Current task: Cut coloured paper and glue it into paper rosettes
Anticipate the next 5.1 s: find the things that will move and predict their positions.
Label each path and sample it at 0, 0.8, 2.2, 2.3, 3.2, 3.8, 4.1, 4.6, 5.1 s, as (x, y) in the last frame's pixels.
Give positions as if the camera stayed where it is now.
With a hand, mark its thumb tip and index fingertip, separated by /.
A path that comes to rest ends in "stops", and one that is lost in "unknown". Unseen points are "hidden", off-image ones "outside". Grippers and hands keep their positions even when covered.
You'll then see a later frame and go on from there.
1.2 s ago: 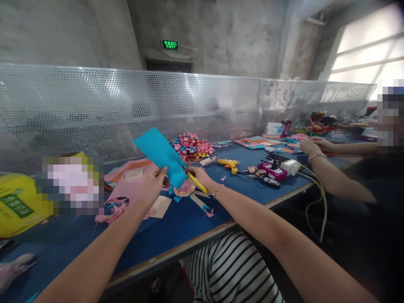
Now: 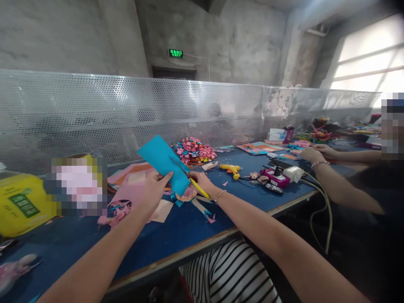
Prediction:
blue paper sheet: (164, 162) (168, 165) (174, 166) (174, 167) (176, 169) (177, 171) (182, 177) (181, 181) (180, 183)
left hand: (175, 172)/(174, 172) (179, 174)/(178, 174) (182, 177)/(179, 180) (182, 177)/(179, 180) unknown

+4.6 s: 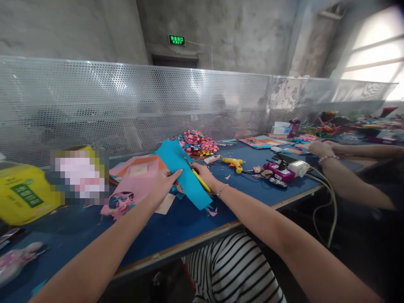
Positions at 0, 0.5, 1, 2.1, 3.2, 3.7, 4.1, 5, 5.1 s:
blue paper sheet: (183, 173) (183, 175) (185, 179) (188, 184) (149, 191) (151, 200) stops
yellow and red scissors: (199, 177) (198, 176) (199, 175) (201, 174) (210, 166) (205, 170) (204, 174) (197, 177) (198, 176)
left hand: (184, 169)/(179, 177) (185, 169)/(181, 175) (186, 171)/(182, 179) (188, 174)/(183, 180) (155, 174)/(149, 165) (178, 174)/(175, 170) (174, 166)/(169, 162) (172, 165)/(176, 164) (173, 165)/(177, 164)
right hand: (187, 173)/(189, 174) (188, 174)/(189, 174) (190, 171)/(189, 172) (192, 168)/(191, 172) (203, 164)/(206, 160) (198, 168)/(196, 164) (191, 173)/(193, 168) (192, 173)/(192, 161) (191, 173)/(193, 160)

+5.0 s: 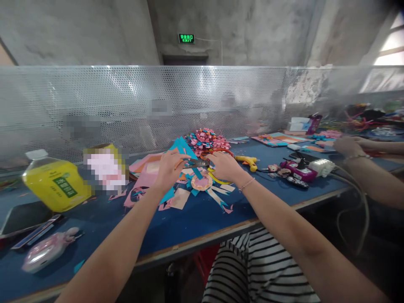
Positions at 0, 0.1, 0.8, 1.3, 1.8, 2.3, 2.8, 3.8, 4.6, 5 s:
yellow and red scissors: (212, 173) (213, 172) (215, 170) (222, 172) (228, 175) stops
yellow glue gun: (248, 162) (248, 162) (248, 162) (248, 162) (246, 161) (247, 161) (246, 152) (218, 148) (217, 149) (228, 149)
small blue paper strip: (187, 160) (188, 160) (187, 162) (183, 164) (193, 171) (194, 170) (194, 169) (201, 166) stops
left hand: (187, 161)/(191, 160) (188, 161)/(192, 161) (186, 160)/(188, 158) (185, 162)/(177, 151) (191, 168)/(193, 163) (197, 169)/(192, 168) (195, 170)/(191, 171) (203, 174)/(198, 175) (200, 175)/(197, 175) (200, 172)/(193, 170)

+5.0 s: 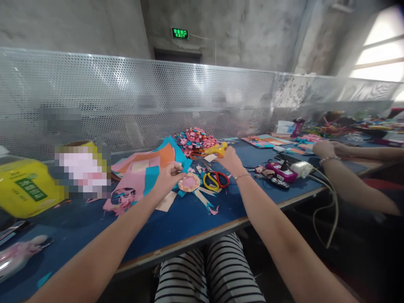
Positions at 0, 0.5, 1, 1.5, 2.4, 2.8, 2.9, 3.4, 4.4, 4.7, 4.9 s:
yellow glue gun: (217, 151) (234, 159) (234, 159) (234, 159) (234, 159) (234, 159) (234, 159) (234, 159) (206, 146) stops
small blue paper strip: (186, 167) (181, 163) (177, 165) (182, 164) (185, 167) stops
left hand: (187, 174)/(181, 171) (182, 170)/(171, 165) (179, 169)/(171, 167) (185, 171)/(176, 167) (189, 172)/(185, 174) (188, 171)/(185, 174) (188, 171)/(185, 175) (187, 169)/(183, 173) (185, 168)/(181, 171) (187, 170)/(184, 173) (187, 170)/(184, 173)
right hand: (218, 159)/(222, 152) (185, 165)/(187, 164) (174, 167)/(178, 162) (179, 163)/(184, 163) (184, 159)/(188, 160) (184, 159)/(188, 160) (185, 158)/(189, 160) (194, 162)/(199, 163) (209, 153)/(213, 147) stops

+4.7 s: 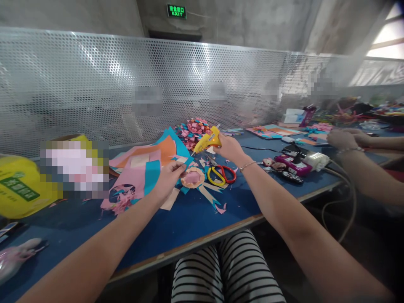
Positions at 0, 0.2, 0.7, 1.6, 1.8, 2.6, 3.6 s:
yellow glue gun: (208, 141) (208, 141) (208, 143) (247, 148) stops
small blue paper strip: (188, 162) (188, 162) (188, 162) (190, 163) (191, 154) hidden (204, 151)
left hand: (189, 165)/(186, 168) (189, 165)/(187, 168) (189, 164)/(185, 167) (191, 166)/(189, 158) (193, 169)/(192, 158) (189, 179)/(180, 176) unknown
right hand: (214, 147)/(216, 139) (214, 147)/(216, 140) (213, 148)/(216, 142) (189, 170)/(193, 170) (191, 155)/(196, 154) (211, 155)/(212, 154) (212, 154)/(211, 155)

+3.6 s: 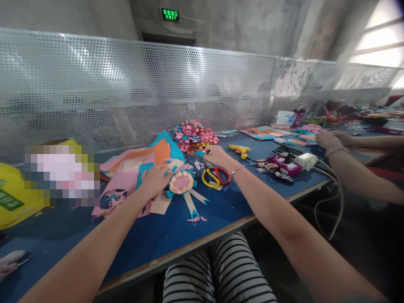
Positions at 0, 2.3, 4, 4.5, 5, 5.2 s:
paper rosette with tails: (181, 182) (182, 164) (176, 161) stops
right hand: (207, 156)/(207, 157) (192, 159)/(196, 156) (189, 160)/(189, 157) (197, 161)/(190, 153) (194, 165)/(192, 153) (190, 164)/(191, 153)

